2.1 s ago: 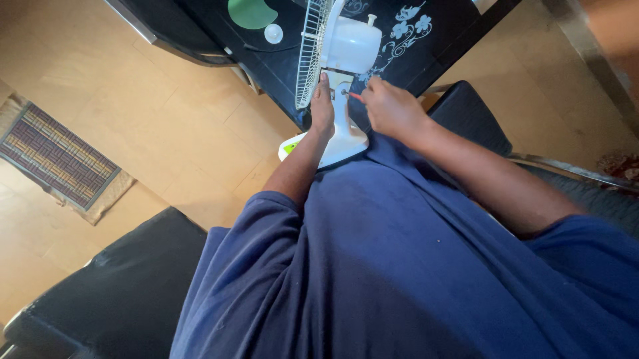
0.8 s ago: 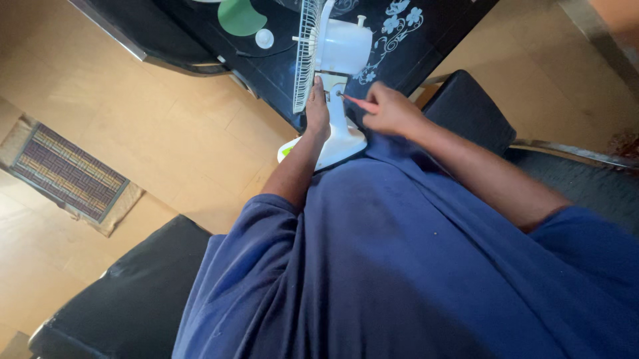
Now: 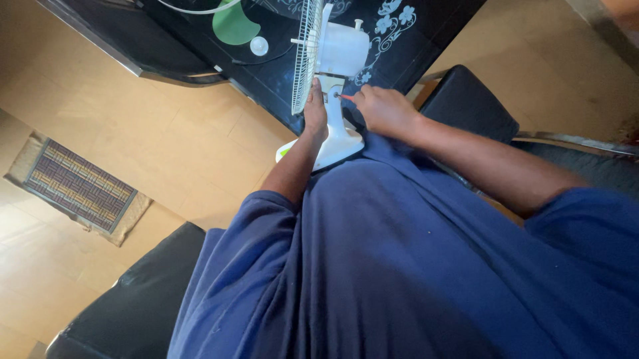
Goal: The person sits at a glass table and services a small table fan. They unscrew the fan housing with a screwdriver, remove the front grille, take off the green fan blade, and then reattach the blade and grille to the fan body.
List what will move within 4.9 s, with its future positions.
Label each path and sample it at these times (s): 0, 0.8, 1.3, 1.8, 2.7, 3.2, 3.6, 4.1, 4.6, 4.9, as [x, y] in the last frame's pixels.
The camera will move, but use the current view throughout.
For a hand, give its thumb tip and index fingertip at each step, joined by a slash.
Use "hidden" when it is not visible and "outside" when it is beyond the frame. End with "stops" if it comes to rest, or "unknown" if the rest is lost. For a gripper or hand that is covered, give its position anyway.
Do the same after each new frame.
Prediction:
white table fan: [330, 76] [329, 78] [331, 77] [331, 77] [324, 76] [304, 70] [285, 73] [268, 82] [277, 74] [284, 73]
red-handled screwdriver: [351, 99] [356, 102] [355, 101] [352, 100] [351, 109] [385, 35] [366, 19] [365, 31] [295, 58] [304, 62]
left hand: [314, 73]/[327, 72] [313, 75]/[327, 78] [314, 74]/[323, 73] [314, 75]/[326, 75] [312, 77]/[321, 81] [287, 76]/[311, 74] [267, 83]/[301, 81] [271, 81]/[295, 73] [277, 77]/[305, 70] [286, 71]/[317, 61]
right hand: [365, 110]/[362, 105] [362, 96]/[359, 110] [364, 97]/[369, 101] [365, 111]/[360, 102] [361, 109]/[359, 121] [373, 53]/[390, 51] [366, 33]/[374, 21] [351, 48]/[354, 49] [305, 72]/[302, 59] [308, 78]/[307, 65]

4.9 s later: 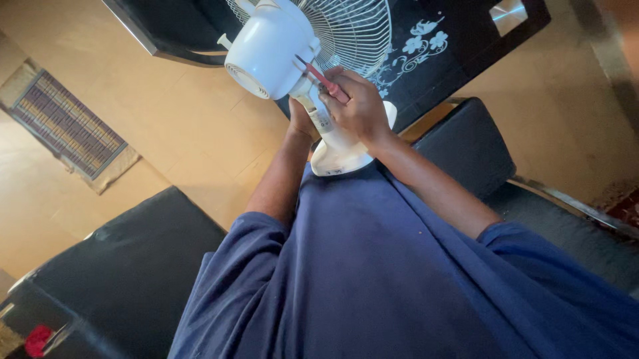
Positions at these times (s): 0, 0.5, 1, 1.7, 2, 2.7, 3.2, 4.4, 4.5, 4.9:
white table fan: [300, 80] [304, 82] [303, 83] [308, 80] [308, 77] [311, 74] [314, 63] [326, 71] [326, 72] [343, 78]
red-handled screwdriver: [321, 78] [330, 83] [332, 92] [332, 91] [331, 95] [362, 92] [367, 94] [353, 113] stops
left hand: [302, 74]/[336, 71] [303, 74]/[339, 74] [308, 77]/[337, 78] [309, 72]/[341, 81] [309, 75]/[336, 82] [309, 75]/[327, 96] [295, 67]/[332, 74] [312, 67]/[340, 84] [314, 67]/[338, 82] [334, 71]/[334, 85]
right hand: [322, 95]/[324, 82] [328, 101]/[327, 94] [334, 110]/[327, 100] [335, 113]/[325, 98] [338, 115]/[333, 105] [355, 116]/[346, 93] [374, 116]/[384, 97] [360, 127]/[360, 115] [359, 126]/[360, 113] [359, 118]/[367, 116]

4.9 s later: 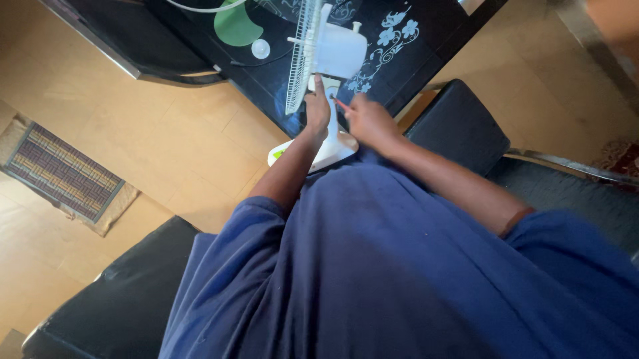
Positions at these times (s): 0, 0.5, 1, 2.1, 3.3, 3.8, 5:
right hand: [348, 109]/[355, 107] [358, 117]/[360, 110] [355, 115]/[359, 119] [353, 120]/[362, 120] [358, 129]/[355, 118] [350, 110]/[350, 117] [349, 122]/[348, 113]

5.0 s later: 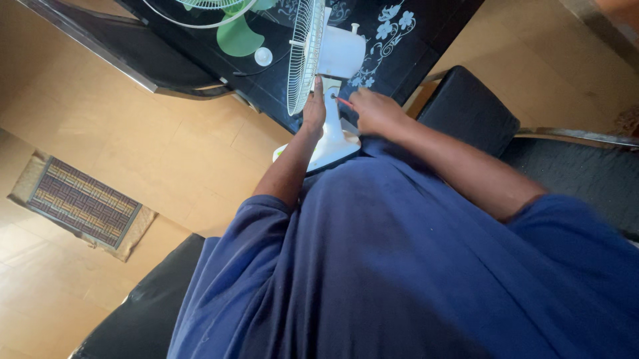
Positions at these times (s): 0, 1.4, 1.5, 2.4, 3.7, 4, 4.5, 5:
left hand: [316, 71]/[321, 84] [321, 71]/[319, 70] [318, 71]/[317, 69] [314, 71]/[324, 82] [318, 75]/[320, 79] [323, 78]/[324, 79] [339, 101]/[329, 81] [336, 104]/[326, 85]
right hand: [357, 115]/[355, 106] [365, 86]/[362, 100] [359, 105]/[368, 95] [347, 116]/[353, 110] [357, 110]/[358, 101] [356, 110]/[358, 104] [360, 104]/[368, 100] [354, 115]/[362, 111]

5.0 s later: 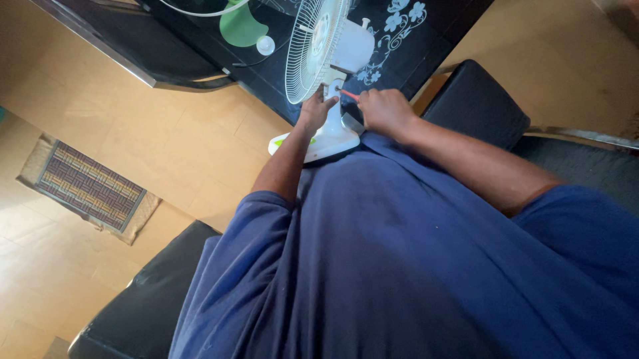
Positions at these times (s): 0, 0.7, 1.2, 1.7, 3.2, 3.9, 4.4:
right hand: [359, 107]/[367, 103] [365, 106]/[367, 95] [349, 109]/[355, 104] [357, 94]/[365, 102] [355, 100]/[366, 94] [349, 107]/[355, 100] [353, 112]/[361, 103]

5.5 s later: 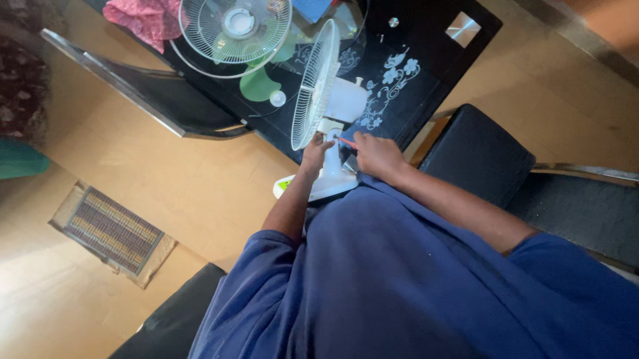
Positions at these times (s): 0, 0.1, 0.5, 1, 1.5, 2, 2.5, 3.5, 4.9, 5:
right hand: [359, 150]/[361, 144] [356, 152]/[358, 145] [349, 146]/[357, 142] [352, 156]/[353, 148] [345, 144]/[354, 144] [347, 150]/[356, 147] [348, 143]/[351, 155] [349, 143]/[356, 140] [342, 135]/[346, 147] [347, 136]/[350, 147]

